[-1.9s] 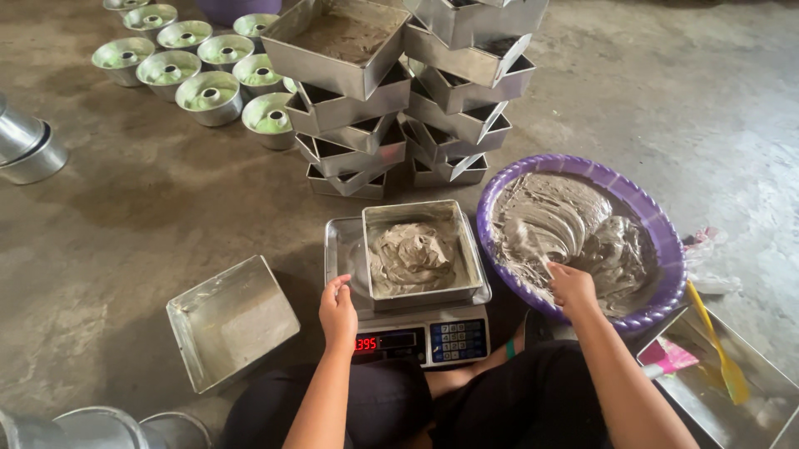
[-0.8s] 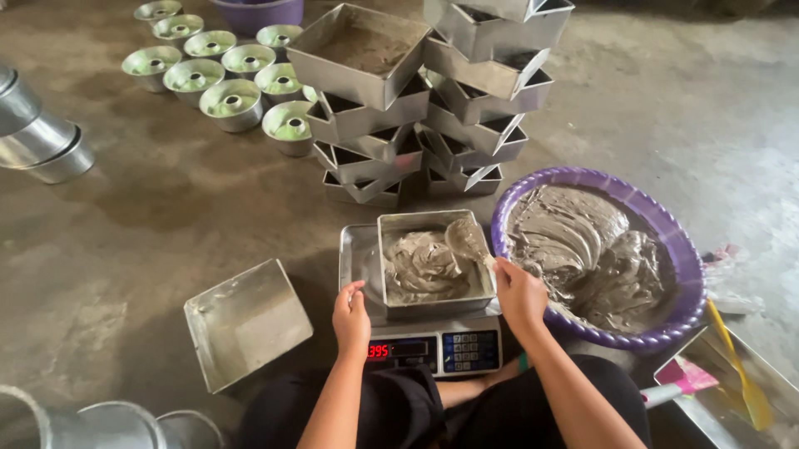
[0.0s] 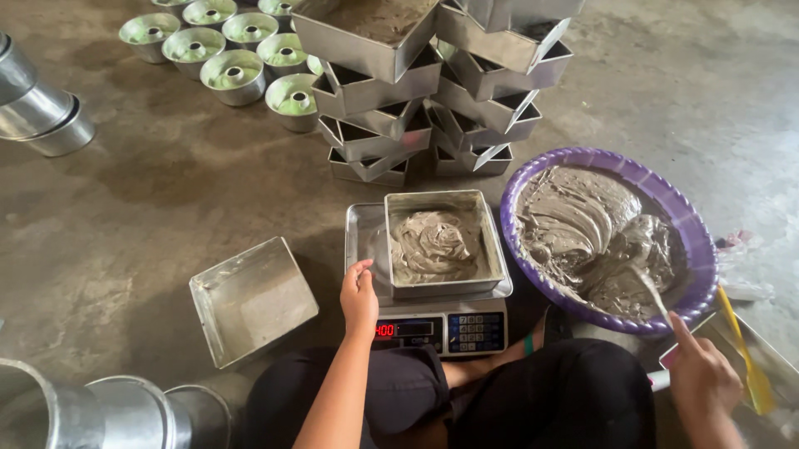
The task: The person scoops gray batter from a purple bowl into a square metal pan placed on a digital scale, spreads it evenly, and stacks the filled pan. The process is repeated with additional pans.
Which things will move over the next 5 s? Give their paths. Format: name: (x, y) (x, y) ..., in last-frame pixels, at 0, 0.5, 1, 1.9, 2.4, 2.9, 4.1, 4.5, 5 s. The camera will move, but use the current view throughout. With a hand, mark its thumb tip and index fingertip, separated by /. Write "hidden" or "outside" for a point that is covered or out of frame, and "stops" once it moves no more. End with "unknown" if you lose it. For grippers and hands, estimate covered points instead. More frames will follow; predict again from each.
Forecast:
batter-coated plastic spoon: (649, 288) (514, 234) (458, 246) (446, 263) (490, 239) (493, 264) (476, 264) (481, 232) (449, 247)
right hand: (673, 347)/(663, 318) (543, 252)/(538, 240) (467, 249)/(470, 250) (454, 267)/(449, 259) (508, 243)/(507, 240) (505, 268)/(505, 266) (491, 267)/(487, 253) (488, 234)/(488, 226) (467, 258)/(464, 252)

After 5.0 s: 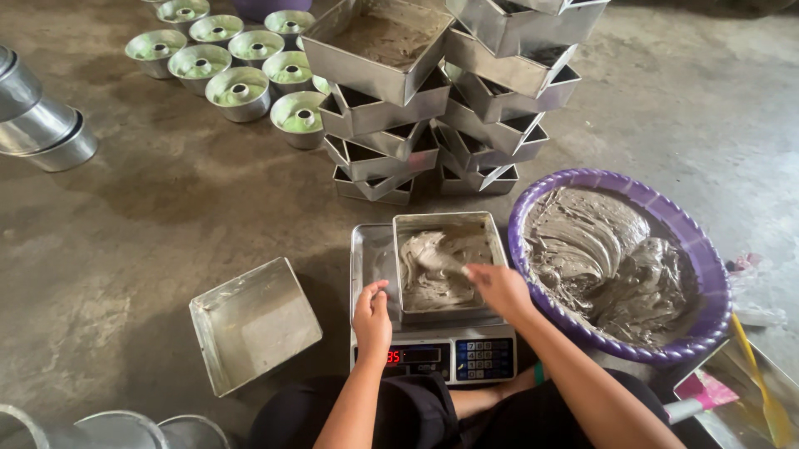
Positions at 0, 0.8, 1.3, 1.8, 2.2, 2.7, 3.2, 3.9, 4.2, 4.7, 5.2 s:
batter-coated plastic spoon: (453, 266) (462, 240) (437, 242) (434, 248) (454, 295) (442, 266) (465, 290) (458, 264) (485, 275) (478, 278) (478, 241)
right hand: (472, 278)/(468, 271) (475, 251)/(471, 248) (449, 251)/(448, 241) (445, 257)/(442, 246) (468, 299)/(461, 286) (457, 270)/(448, 257) (483, 289)/(474, 280) (475, 270)/(469, 262) (499, 280)/(491, 268) (497, 283)/(490, 274) (484, 246)/(482, 234)

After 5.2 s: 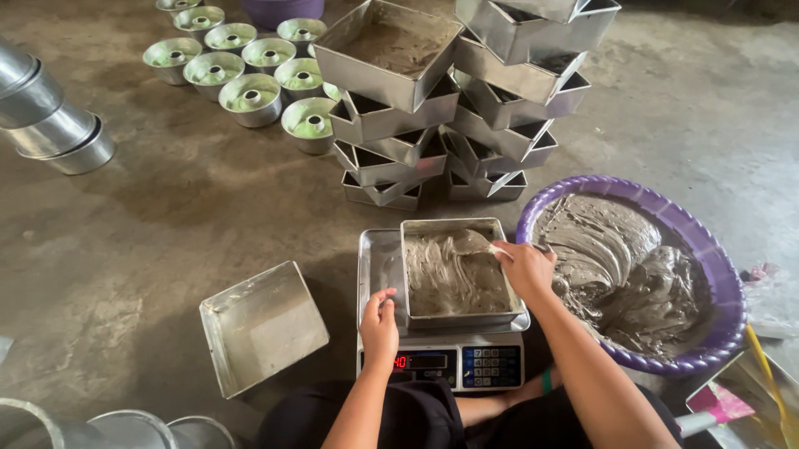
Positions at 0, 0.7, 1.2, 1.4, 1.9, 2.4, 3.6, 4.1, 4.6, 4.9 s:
batter-coated plastic spoon: (486, 247) (490, 249) (505, 267) (488, 250) (513, 302) (505, 281) (645, 321) (581, 266) (597, 263) (599, 261)
square metal cake pan: (458, 273) (458, 273) (458, 273) (458, 273) (458, 273) (458, 273) (458, 273) (456, 272) (415, 142) (389, 56)
left hand: (390, 302)/(393, 293) (386, 303)/(390, 293) (392, 300)/(395, 290) (387, 300)/(390, 290) (389, 295)/(392, 285) (382, 296)/(386, 286) (398, 293)/(392, 285) (402, 282)/(393, 280) (301, 181)/(299, 181) (296, 30)/(295, 39)
right hand: (492, 252)/(490, 241) (501, 258)/(500, 247) (519, 275)/(516, 262) (498, 252)/(500, 244) (523, 301)/(527, 304) (518, 268)/(536, 268) (672, 344)/(658, 322) (579, 277)/(580, 265) (591, 286)/(590, 274) (591, 290)/(591, 274)

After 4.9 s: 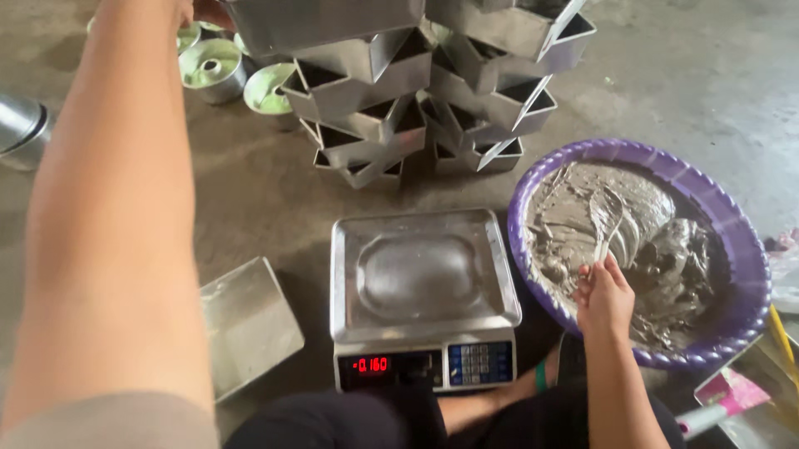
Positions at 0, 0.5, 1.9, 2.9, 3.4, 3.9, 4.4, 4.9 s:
batter-coated plastic spoon: (604, 233) (588, 231) (567, 226) (614, 239) (604, 242) (630, 249) (597, 295) (595, 304)
square metal cake pan: (327, 12) outside stops
square metal cake pan: (240, 329) (240, 329) (426, 231) (430, 264) stops
left hand: outside outside (361, 236)/(354, 232) (489, 380)/(489, 364) (486, 380)/(489, 363) (455, 358)/(453, 339) (333, 280)/(331, 272) (342, 281)/(342, 276)
right hand: (596, 265)/(596, 247) (584, 267)/(584, 249) (556, 265)/(552, 252) (606, 270)/(598, 256) (599, 272)/(593, 258) (635, 286)/(640, 273) (630, 296)/(620, 293) (608, 309)/(612, 307)

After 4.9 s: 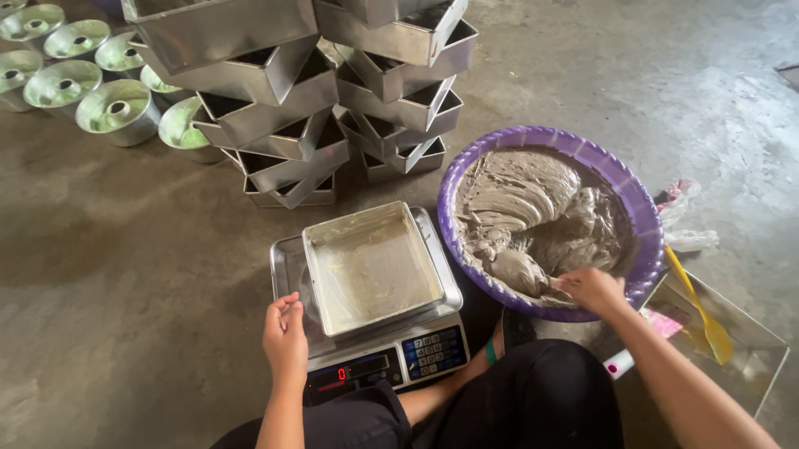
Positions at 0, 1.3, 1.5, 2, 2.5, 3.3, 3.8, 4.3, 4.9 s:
batter-coated plastic spoon: (539, 278) (416, 214) (544, 194) (527, 253) (541, 262) (509, 186) (380, 243) (554, 256) (542, 273)
left hand: (296, 305)/(296, 299) (312, 298)/(311, 294) (314, 300)/(314, 295) (307, 305)/(307, 302) (305, 308)/(304, 304) (321, 299)/(320, 294) (326, 298)/(324, 294) (321, 300)/(319, 294) (312, 305)/(310, 301)
right hand: (551, 280)/(555, 278) (437, 250)/(421, 249) (548, 234)/(542, 226) (555, 255)/(544, 246) (565, 262)/(559, 259) (508, 225)/(508, 205) (406, 262)/(399, 251) (574, 255)/(563, 252) (552, 273)/(554, 269)

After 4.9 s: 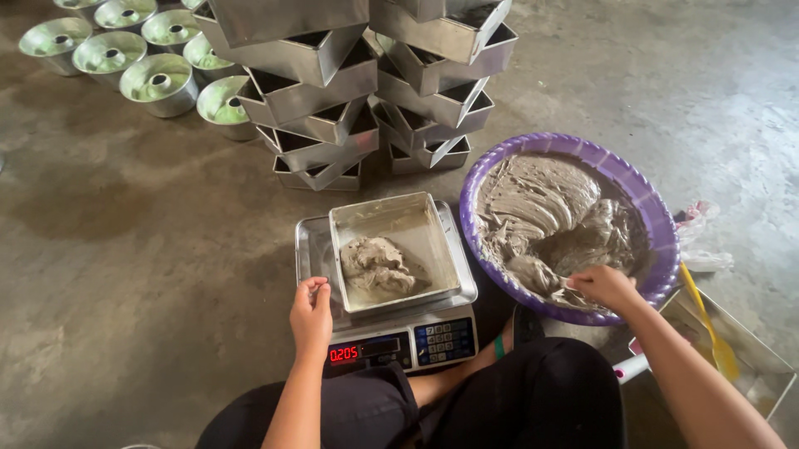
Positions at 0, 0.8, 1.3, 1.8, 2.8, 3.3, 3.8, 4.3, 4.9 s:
batter-coated plastic spoon: (552, 281) (408, 226) (454, 179) (595, 252) (525, 259) (507, 196) (422, 230) (603, 250) (566, 254)
left hand: (325, 286)/(323, 282) (341, 283)/(338, 277) (339, 285)/(336, 278) (335, 288)/(332, 282) (333, 287)/(330, 281) (337, 284)/(335, 278) (336, 283)/(333, 278) (339, 284)/(338, 277) (328, 287)/(326, 281)
right hand: (562, 281)/(564, 278) (440, 242)/(431, 222) (466, 203)/(454, 208) (614, 263)/(605, 255) (533, 263)/(534, 266) (518, 239)/(518, 217) (444, 252)/(431, 245) (627, 283)/(623, 268) (598, 268)/(580, 253)

